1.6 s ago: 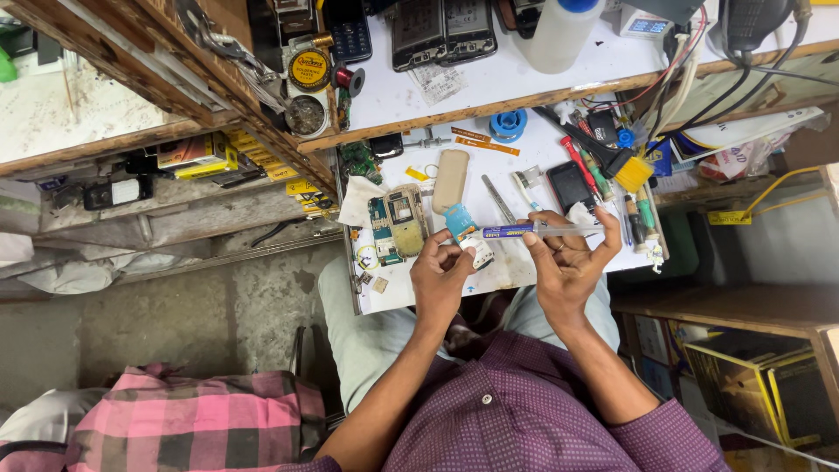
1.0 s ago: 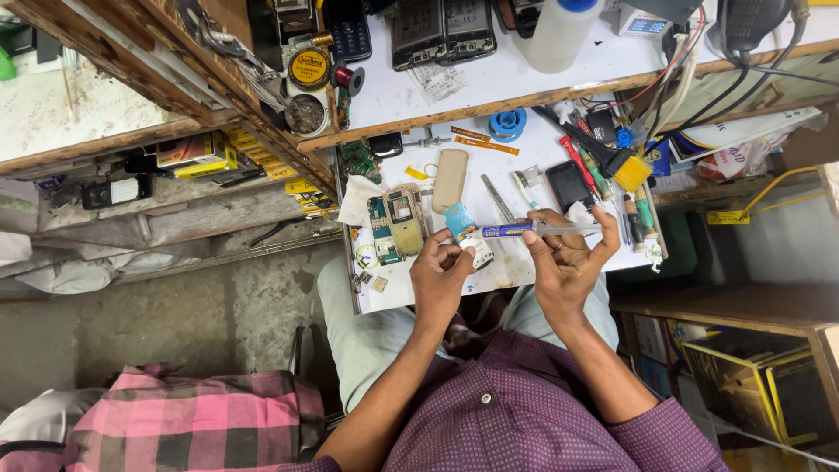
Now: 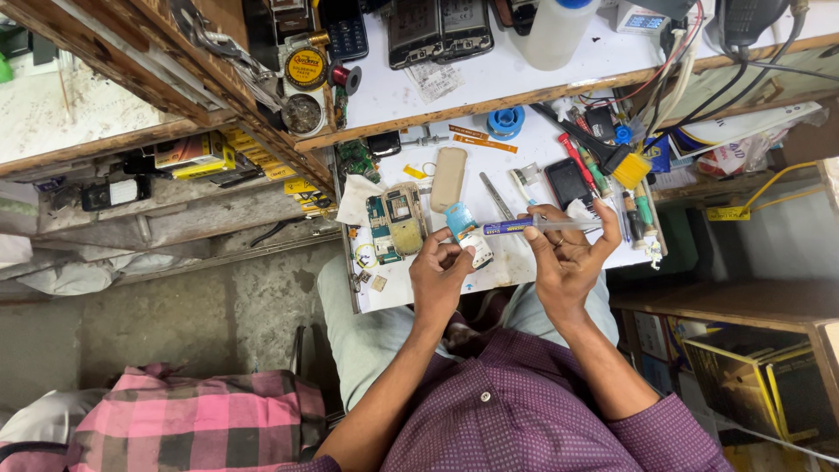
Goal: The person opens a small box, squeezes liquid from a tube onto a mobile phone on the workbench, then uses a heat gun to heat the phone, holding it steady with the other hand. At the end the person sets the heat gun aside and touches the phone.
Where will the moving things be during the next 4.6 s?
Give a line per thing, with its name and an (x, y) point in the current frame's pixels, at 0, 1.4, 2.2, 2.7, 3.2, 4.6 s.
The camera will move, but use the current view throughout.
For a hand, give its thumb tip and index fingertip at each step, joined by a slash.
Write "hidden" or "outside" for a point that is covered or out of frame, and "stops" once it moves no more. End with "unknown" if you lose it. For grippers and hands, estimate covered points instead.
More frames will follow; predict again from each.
syringe tube with blue label: (527, 226) (536, 220) (539, 216) (542, 213) (541, 212) (559, 208)
right hand: (531, 233)/(589, 203) (537, 227)/(595, 198) (540, 223)/(600, 194) (542, 219)/(604, 191) (542, 220)/(603, 192) (554, 216)/(621, 192)

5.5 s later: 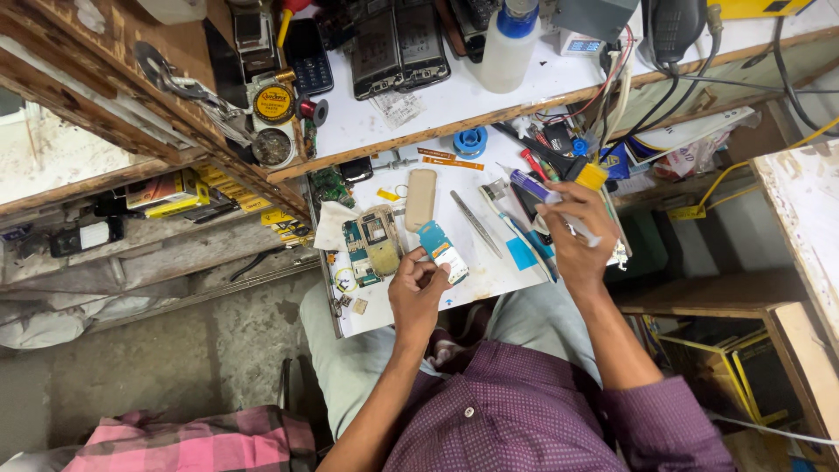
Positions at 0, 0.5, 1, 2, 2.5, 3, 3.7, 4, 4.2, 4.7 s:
syringe tube with blue label: (544, 195) (499, 138) (483, 125) (483, 125) (483, 125) (483, 125) (483, 125) hidden hidden hidden
left hand: (446, 266)/(435, 250) (442, 267)/(430, 249) (438, 269)/(425, 250) (444, 268)/(438, 239) (445, 275)/(425, 236) (434, 270)/(423, 236) (434, 278)/(422, 244) (435, 286)/(419, 253) (434, 283)/(420, 251) (425, 288)/(408, 256)
right hand: (541, 208)/(552, 206) (518, 185)/(497, 166) (526, 181)/(482, 156) (471, 233)/(464, 214) (482, 231)/(479, 221) (482, 237)/(482, 227) (487, 239)/(477, 232) (510, 241)/(504, 231) (579, 200)/(572, 197) (711, 78)/(722, 58)

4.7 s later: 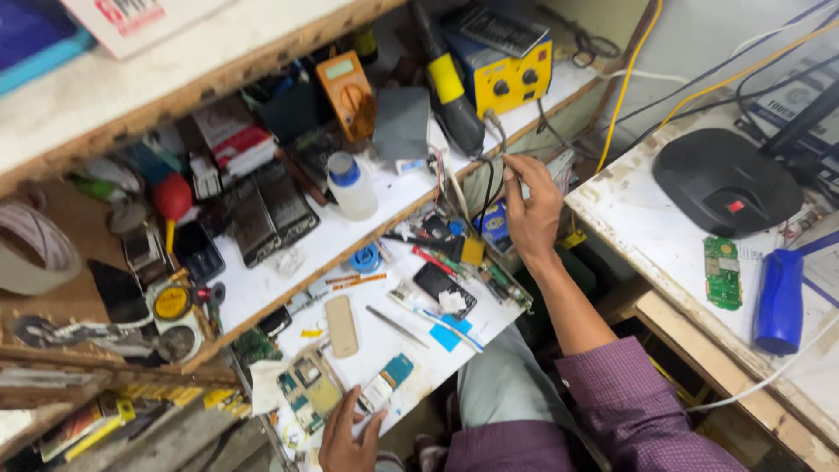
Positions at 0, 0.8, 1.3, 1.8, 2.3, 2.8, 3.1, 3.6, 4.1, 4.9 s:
blue phone circuit board with white screen: (385, 383) (382, 373) (383, 372) (382, 373) (385, 374) (384, 377) (382, 378) (374, 368) (372, 364) (370, 356)
black and yellow heat gun: (446, 81) (446, 81) (446, 81) (446, 81) (446, 81) (446, 81) (441, 89) (442, 86) (469, 99) (530, 297)
left hand: (382, 414)/(355, 390) (382, 385)/(356, 359) (375, 393)/(354, 369) (373, 399)/(356, 379) (373, 405)/(356, 382) (373, 407)/(355, 384) (375, 406)/(355, 384) (366, 397)/(348, 374) (365, 391)/(346, 369) (372, 387)/(361, 373)
right hand: (508, 173)/(508, 159) (522, 96)/(546, 22) (521, 97)/(541, 31) (526, 96)/(543, 36) (539, 95)/(543, 40) (512, 71)/(523, 90) (448, 133)/(472, 107) (452, 128)/(477, 102) (478, 145)/(505, 111) (561, 349)/(577, 304)

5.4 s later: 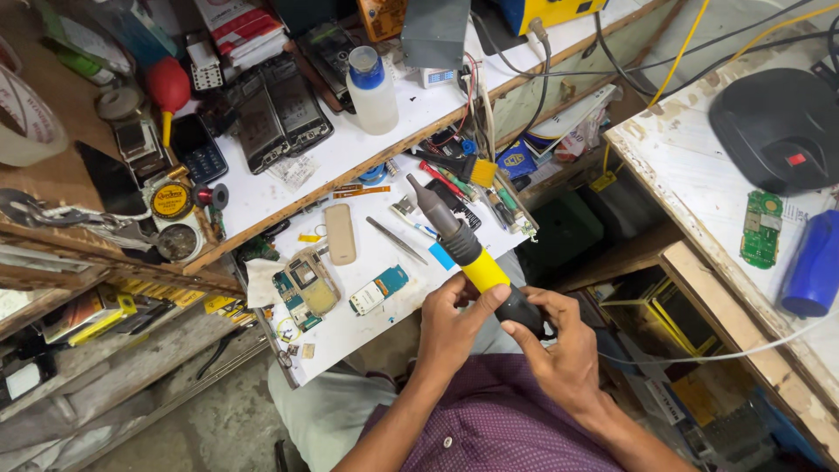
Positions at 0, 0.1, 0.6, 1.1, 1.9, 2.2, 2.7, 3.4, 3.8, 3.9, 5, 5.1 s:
black and yellow heat gun: (481, 269) (480, 268) (520, 245) (537, 241) (530, 264) (522, 261) (522, 262) (568, 224) (568, 226) (568, 226) (559, 231) (559, 232)
left hand: (504, 288)/(494, 284) (503, 285)/(494, 283) (519, 270)/(514, 251) (486, 284)/(513, 267) (306, 312)/(321, 270) (318, 310)/(338, 269) (321, 310)/(344, 270) (365, 304)/(347, 280) (371, 304)/(352, 277) (371, 305)/(351, 279) (380, 310)/(359, 281) (384, 310)/(362, 279)
right hand: (506, 324)/(535, 294) (506, 325)/(535, 293) (520, 296)/(554, 227) (520, 283)/(537, 234) (508, 287)/(500, 255) (493, 282)/(495, 253) (493, 285)/(494, 252) (539, 245)/(562, 210) (534, 243)/(561, 211) (526, 244)/(558, 211) (520, 246)/(543, 216) (519, 247)/(542, 217)

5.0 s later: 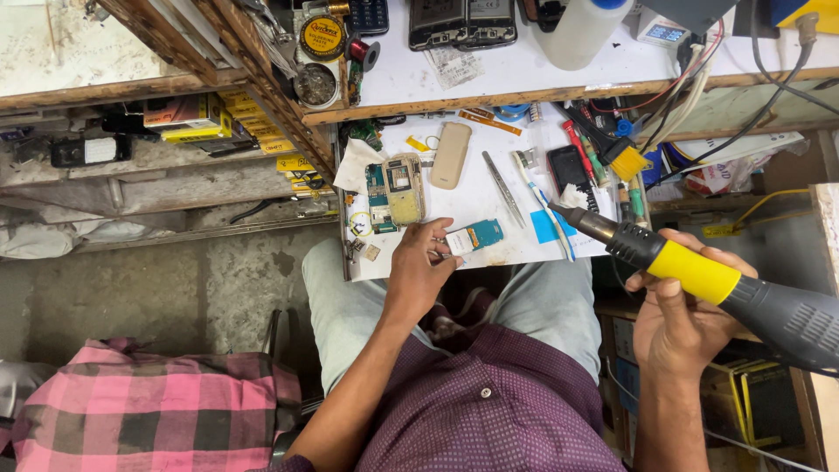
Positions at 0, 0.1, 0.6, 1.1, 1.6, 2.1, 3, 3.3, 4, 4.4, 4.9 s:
black and yellow heat gun: (701, 277) (701, 277) (695, 278) (682, 278) (679, 281) (649, 268) (579, 231) (565, 222) (553, 220) (547, 219) (577, 215)
right hand: (669, 275)/(714, 256) (667, 276)/(712, 257) (657, 278)/(707, 260) (644, 282)/(690, 255) (638, 277)/(680, 257) (602, 269)/(632, 247) (521, 243)/(533, 220) (510, 239)/(518, 220) (503, 239)/(511, 217) (501, 238)/(509, 217) (527, 229)/(540, 207)

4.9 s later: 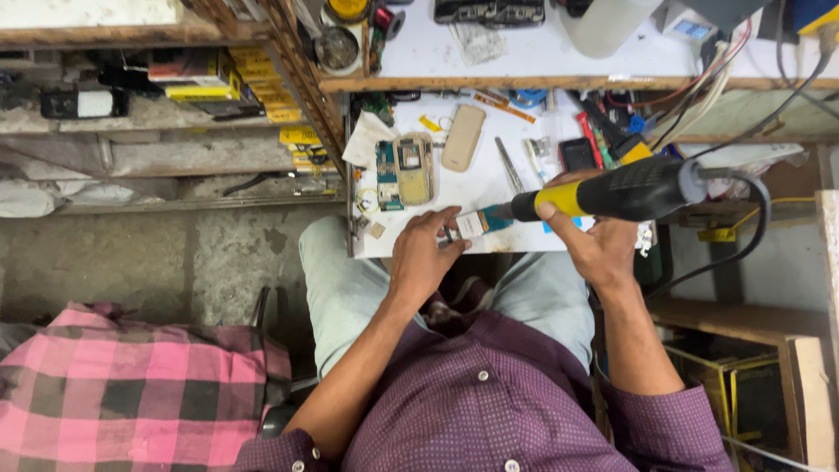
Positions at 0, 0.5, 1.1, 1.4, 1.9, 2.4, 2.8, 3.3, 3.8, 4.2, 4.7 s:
black and yellow heat gun: (596, 197) (629, 222) (603, 229) (602, 226) (597, 222) (587, 215) (586, 216) (581, 216) (584, 218) stops
right hand: (543, 208)/(558, 186) (569, 230)/(586, 210) (557, 240)/(572, 216) (555, 238)/(569, 214) (548, 238)/(563, 214) (541, 236)/(551, 215) (542, 237)/(552, 215) (538, 236)/(552, 210) (540, 240)/(555, 214) (543, 243)/(555, 219) (544, 244)/(555, 221)

